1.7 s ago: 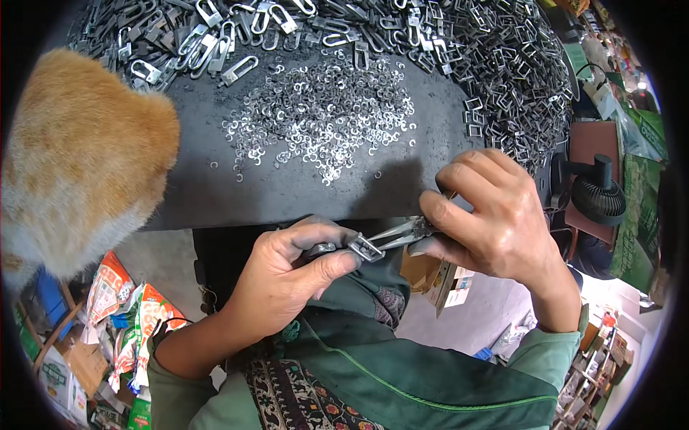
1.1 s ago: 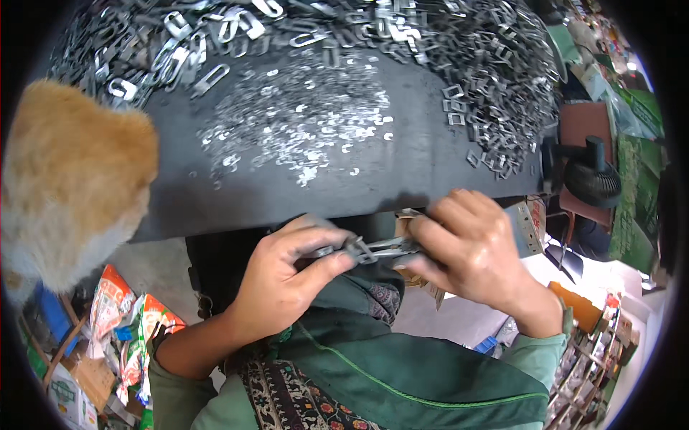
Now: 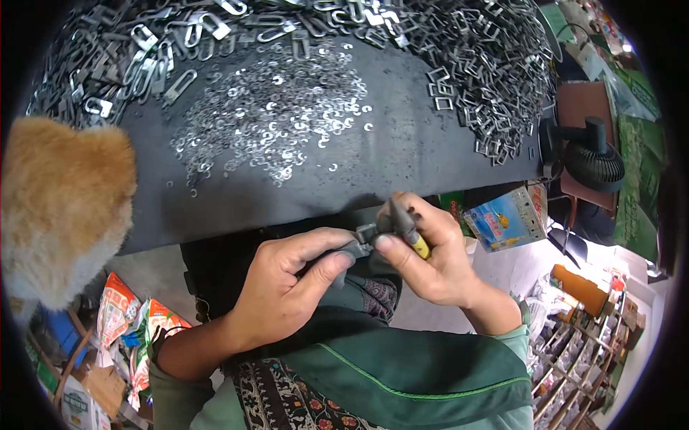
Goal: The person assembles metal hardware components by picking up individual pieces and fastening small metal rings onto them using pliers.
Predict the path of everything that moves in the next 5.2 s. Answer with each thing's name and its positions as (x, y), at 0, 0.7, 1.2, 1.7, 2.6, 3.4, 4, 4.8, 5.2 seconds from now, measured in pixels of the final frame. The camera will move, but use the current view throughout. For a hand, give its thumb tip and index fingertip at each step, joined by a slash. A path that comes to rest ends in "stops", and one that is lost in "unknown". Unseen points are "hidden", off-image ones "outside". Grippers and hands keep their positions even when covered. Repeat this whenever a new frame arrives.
needle-nose pliers with yellow grips: (407, 227) (383, 248) (378, 173) (374, 224) (356, 255) (444, 100) (393, 218) (366, 146) (370, 147)
metal snap hook: (342, 250) (326, 258) (301, 275) (299, 256) (293, 260) hidden hidden hidden hidden
rectangular metal swivel eye: (367, 235) (352, 250) (324, 277) (320, 256) (313, 256) hidden hidden hidden hidden
metal snap hook: hidden hidden hidden hidden hidden (195, 93) (303, 234) (285, 253) (282, 247)
rectangular metal swivel eye: hidden hidden hidden hidden hidden hidden (342, 225) (311, 248) (310, 245)
left hand: (346, 258)/(356, 246) (333, 267)/(339, 250) (309, 282)/(320, 268) (302, 264)/(312, 256) (346, 84)/(321, 48) (205, 99)/(218, 94) (313, 245)/(305, 239) (293, 265)/(309, 243) (297, 258)/(305, 243)
right hand: (373, 244)/(384, 230) (357, 260)/(363, 248) (384, 194)/(393, 161) (389, 248)/(403, 205) (358, 270)/(375, 249) (457, 113)/(462, 107) (349, 232)/(356, 217) (371, 169)/(386, 141) (384, 170)/(393, 138)

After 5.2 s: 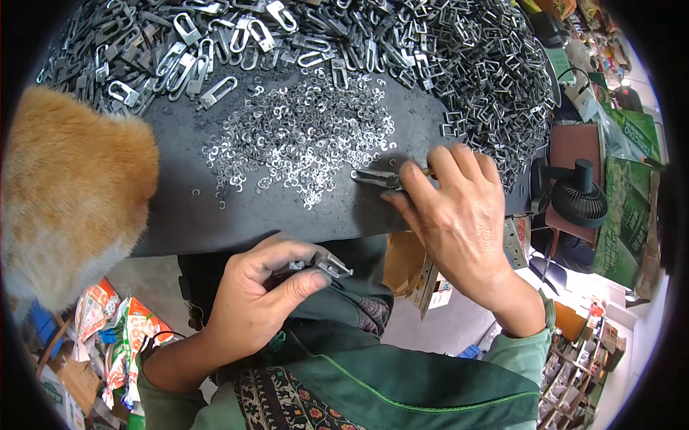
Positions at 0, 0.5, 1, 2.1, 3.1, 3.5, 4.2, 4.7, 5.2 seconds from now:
needle-nose pliers with yellow grips: (393, 181) (397, 253) (398, 255) (379, 291) (391, 243) (407, 251) (412, 250) (412, 258) (418, 264)
metal snap hook: (308, 266) (322, 263) (328, 263) hidden hidden hidden hidden hidden hidden
rectangular metal swivel eye: (335, 266) (351, 267) (354, 267) hidden hidden hidden hidden hidden hidden
metal snap hook: hidden hidden hidden (340, 267) (357, 257) (360, 273) (339, 262) (341, 263) (348, 265)
rectangular metal swivel eye: hidden hidden hidden hidden (372, 254) (381, 262) (361, 264) (365, 267) (373, 270)
left hand: (322, 277)/(329, 263) (338, 279)/(347, 262) (345, 281)/(350, 264) (361, 278)/(362, 259) (346, 268)/(349, 255) (360, 276)/(364, 264) (353, 269)/(357, 260) (354, 268)/(359, 263) (363, 280)/(367, 262)
right hand: (402, 202)/(415, 176) (393, 270)/(409, 230) (402, 267)/(413, 231) (383, 286)/(392, 270) (389, 266)/(387, 248) (378, 279)/(387, 263) (415, 268)/(427, 231) (419, 284)/(424, 233) (423, 274)/(439, 240)

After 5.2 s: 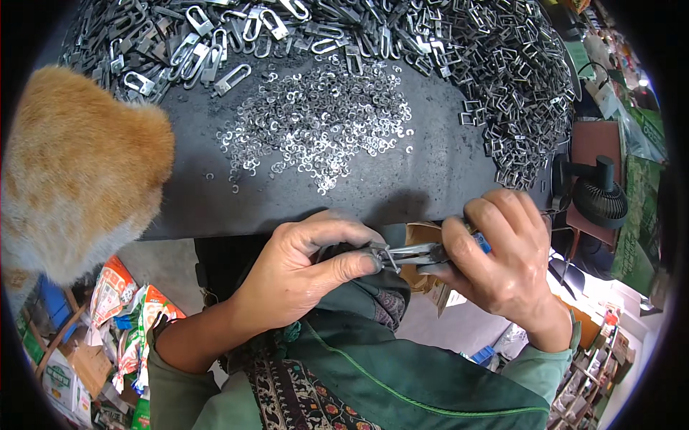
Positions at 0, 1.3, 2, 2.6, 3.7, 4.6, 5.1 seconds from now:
needle-nose pliers with yellow grips: (433, 254) (435, 221) (417, 267) (435, 151) (424, 229) (403, 242) (466, 136)
metal snap hook: hidden (370, 243) (362, 274) (346, 275) (352, 238) hidden hidden
rectangular metal swivel eye: hidden (400, 228) (390, 271) (370, 277) (378, 241) hidden hidden
left hand: (375, 268)/(381, 250) (366, 251)/(377, 238) (355, 281)/(366, 264) (355, 284)/(364, 270) (362, 246)/(370, 232) (359, 36)/(365, 24) (338, 27)/(331, 6)
right hand: (438, 266)/(455, 230) (406, 237)/(413, 224) (390, 285)/(403, 268) (435, 167)/(454, 158) (431, 258)/(449, 208) (410, 258)/(429, 243) (467, 139)/(478, 136)

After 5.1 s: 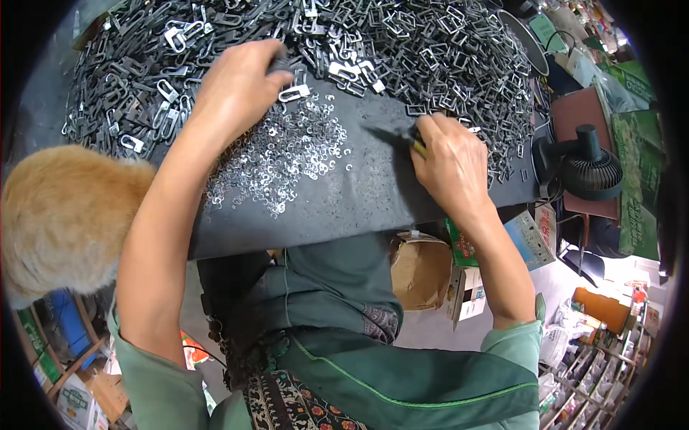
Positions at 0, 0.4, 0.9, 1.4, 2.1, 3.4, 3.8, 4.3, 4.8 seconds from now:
needle-nose pliers with yellow grips: (417, 142) (414, 159) (372, 242) (368, 244) (368, 167) (372, 176) (372, 235) (371, 242) (375, 271)
metal snap hook: (280, 62) (212, 217) (306, 265) (319, 269) (301, 274) (305, 276) (305, 254) (308, 259) (309, 277)
rectangular metal swivel eye: hidden hidden (340, 249) (340, 259) (323, 270) (327, 276) (329, 254) (330, 259) (331, 278)
left hand: (276, 72)/(268, 54) (185, 200)/(219, 186) (308, 264)/(317, 256) (322, 267)/(317, 264) (310, 277)/(320, 270) (315, 286)/(322, 273) (313, 261)/(321, 249) (317, 266)/(325, 254) (317, 286)/(323, 277)
right hand: (420, 145)/(428, 139) (423, 166)/(432, 158) (341, 265)/(350, 258) (345, 271)/(353, 263) (377, 178)/(392, 164) (393, 185)/(387, 159) (389, 253)/(387, 209) (382, 270)/(391, 221) (379, 285)/(393, 263)

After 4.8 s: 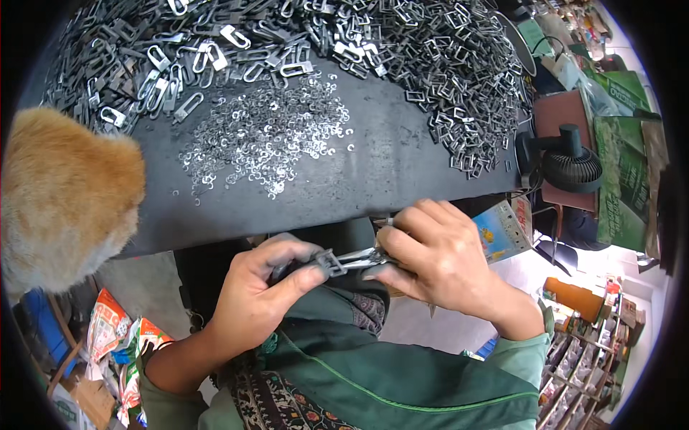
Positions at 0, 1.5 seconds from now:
needle-nose pliers with yellow grips: (378, 255) (442, 96)
left hand: (320, 272)/(323, 263) (337, 232)/(350, 223)
right hand: (382, 270)/(398, 246) (439, 104)/(444, 101)

